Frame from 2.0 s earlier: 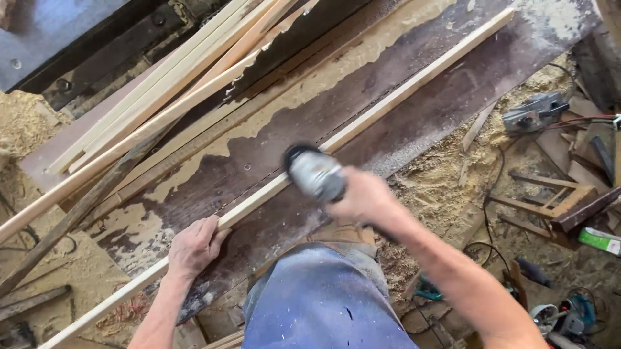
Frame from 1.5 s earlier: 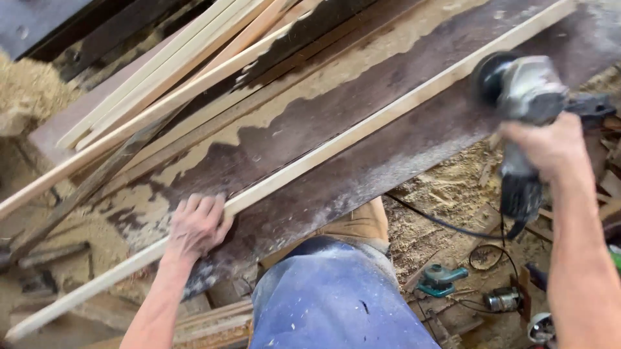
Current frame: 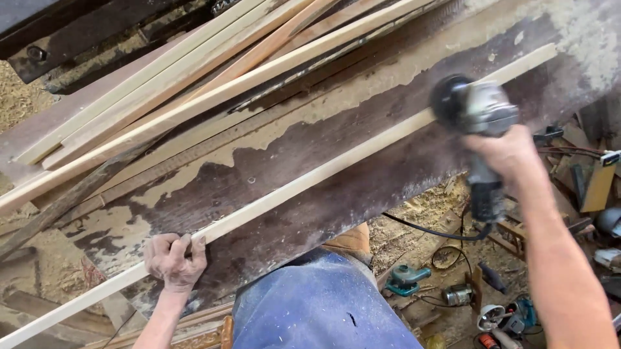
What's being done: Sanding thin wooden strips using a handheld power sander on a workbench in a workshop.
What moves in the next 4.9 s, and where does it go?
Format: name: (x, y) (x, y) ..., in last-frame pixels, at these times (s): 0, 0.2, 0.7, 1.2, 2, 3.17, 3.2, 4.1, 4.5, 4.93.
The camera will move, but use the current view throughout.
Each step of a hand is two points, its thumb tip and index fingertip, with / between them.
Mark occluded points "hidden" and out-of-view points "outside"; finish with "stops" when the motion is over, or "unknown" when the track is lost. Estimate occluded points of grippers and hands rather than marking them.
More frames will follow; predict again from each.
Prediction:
handheld power sander: (482, 131) (386, 180) (234, 265) (292, 228) (549, 96) (261, 226) (274, 220) (553, 102) (267, 245) (505, 141)
long pale wooden strip: (277, 197) (256, 208) (204, 246) (233, 221) (288, 179) (213, 225) (215, 222) (274, 189) (267, 204) (286, 189)
left hand: (199, 236)/(188, 244) (195, 235)/(186, 240) (188, 251)/(178, 239) (187, 245)/(177, 231) (190, 239)/(181, 224) (181, 241)/(170, 233) (182, 241)/(171, 233) (189, 242)/(181, 234) (191, 242)/(193, 235) (192, 244)/(196, 229)
right hand: (466, 147)/(471, 139) (360, 209)/(375, 193) (235, 304)/(261, 267) (280, 263)/(304, 238) (526, 108)/(538, 100) (251, 265)/(277, 233) (263, 259)/(288, 230) (535, 106)/(548, 110) (285, 277)/(299, 248) (472, 150)/(491, 146)

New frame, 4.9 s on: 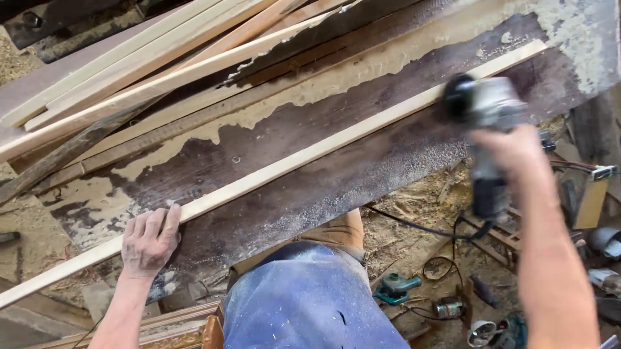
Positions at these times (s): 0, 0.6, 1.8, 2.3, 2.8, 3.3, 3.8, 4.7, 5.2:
handheld power sander: (490, 131) (265, 216) (312, 202) (523, 188) (493, 251) (465, 312) (440, 296) (293, 234) (513, 176)
long pale wooden strip: (272, 172) (271, 178) (265, 190) (217, 227) (36, 106) (43, 126) stops
long tan wooden strip: hidden hidden hidden (328, 44) (328, 44) (328, 44) (268, 105) (244, 197) (291, 192)
left hand: (173, 223)/(177, 207) (196, 220)/(193, 200) (193, 228)/(171, 224) (117, 242)/(109, 237) (175, 73)/(159, 53) (208, 129)/(201, 112) (203, 153)/(193, 154) (163, 233)/(144, 233) (160, 238)/(144, 230)
right hand: (457, 139)/(477, 137) (280, 252)/(298, 223) (318, 235)/(324, 212) (518, 182)/(521, 181) unknown

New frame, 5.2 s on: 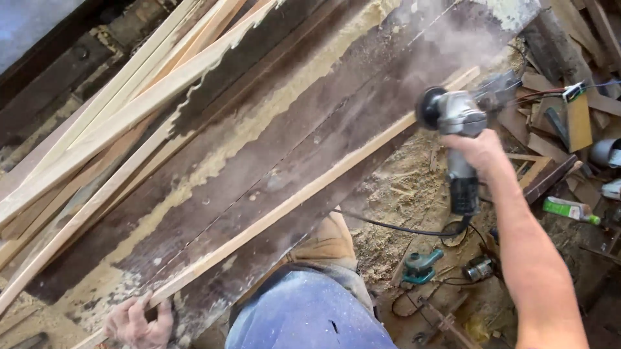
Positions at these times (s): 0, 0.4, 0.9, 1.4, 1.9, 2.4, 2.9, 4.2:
handheld power sander: (459, 136) (459, 129) (266, 241) (194, 292) (341, 204) (457, 121) (460, 118) (193, 278)
long tan wooden strip: (277, 213) (268, 221) (247, 231) (220, 230) (239, 221) (267, 207) (253, 219) (213, 221)
left hand: (166, 297)/(148, 295) (165, 295)/(152, 295) (167, 295)/(151, 294) (143, 288)/(134, 285) (142, 287)/(137, 288) (147, 284)/(138, 287) (146, 287)/(138, 288) (139, 284)/(125, 281)
right hand: (442, 145)/(447, 138) (445, 141)/(452, 133) (255, 277)/(278, 248) (202, 329)/(225, 290) (331, 227)/(341, 209) (440, 131)/(446, 127) (448, 133)/(452, 125) (198, 313)/(224, 278)

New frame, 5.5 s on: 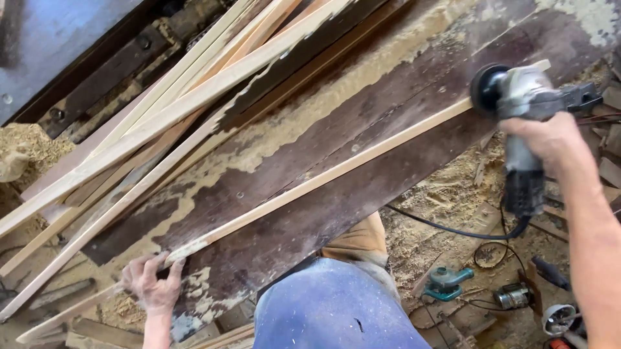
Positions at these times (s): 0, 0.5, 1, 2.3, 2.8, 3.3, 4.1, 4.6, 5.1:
handheld power sander: (522, 121) (266, 230) (221, 270) (562, 96) (389, 191) (239, 246) (575, 106) (284, 237) (548, 105)
long tan wooden strip: (286, 197) (255, 213) (232, 224) (302, 194) (265, 209) (236, 222) (287, 197) (282, 195) (296, 192)
left hand: (182, 259)/(165, 257) (178, 262)/(162, 257) (167, 268)/(155, 253) (179, 261)/(160, 260) (178, 261)/(158, 257) (176, 262)/(156, 260) (178, 262)/(157, 260) (197, 257)/(180, 254) (199, 260)/(180, 259)
right hand: (501, 130)/(514, 125) (257, 267)/(285, 239) (224, 305)/(250, 275) (539, 99)/(555, 98) (374, 213)/(385, 200) (243, 277)/(261, 255) (553, 101)/(569, 104) (290, 271)/(309, 242) (527, 113)/(541, 108)

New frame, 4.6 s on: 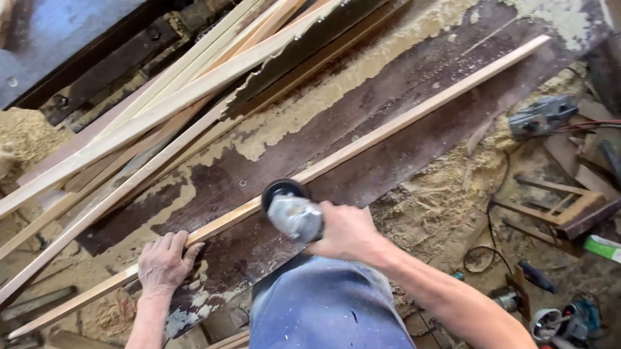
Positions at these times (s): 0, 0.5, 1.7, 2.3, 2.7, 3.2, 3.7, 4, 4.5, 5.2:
handheld power sander: (296, 216) (536, 99) (533, 110) (321, 237) (287, 254) (516, 112) (425, 185) (262, 271) (453, 143) (487, 219)
long tan wooden strip: (286, 186) (299, 185) (305, 186) (296, 197) (283, 197) (297, 189) (301, 183) (291, 187) (300, 180) (295, 169)
left hand: (202, 246)/(184, 242) (203, 248)/(184, 247) (190, 245)/(189, 240) (210, 267)/(205, 257) (195, 279)/(175, 281) (188, 279)/(174, 275) (198, 275)/(196, 262) (198, 273)/(182, 274) (190, 275)/(175, 275) (275, 186)/(267, 188)
right hand: (302, 247)/(319, 222) (517, 107)/(529, 103) (515, 117)/(525, 111) (334, 272)/(334, 244) (289, 296)/(303, 263) (496, 118)/(506, 112) (409, 208)/(413, 192) (283, 304)/(287, 271) (441, 168)/(443, 160) (474, 218)/(480, 212)

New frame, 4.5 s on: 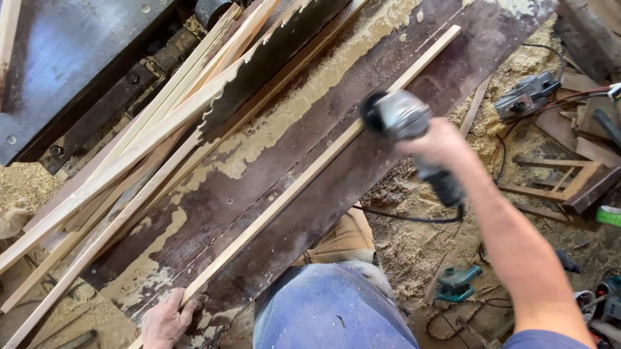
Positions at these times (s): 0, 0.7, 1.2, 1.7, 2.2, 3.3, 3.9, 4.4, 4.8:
handheld power sander: (409, 131) (466, 199) (446, 257) (434, 262) (471, 278) (263, 233) (431, 109) (372, 154) (255, 232)
long tan wooden strip: (291, 192) (276, 180) (265, 186) (254, 192) (243, 197) (220, 242) (246, 226) (238, 230) (223, 244)
left hand: (195, 299)/(181, 300) (260, 198)/(252, 201) unknown
right hand: (402, 155)/(405, 148) (452, 200)/(459, 194) (442, 251)/(444, 251) (430, 257)/(435, 252) (463, 277)/(472, 268) (257, 270)/(276, 247) (415, 117)/(425, 111) (358, 173)/(367, 163) (254, 263)/(276, 237)

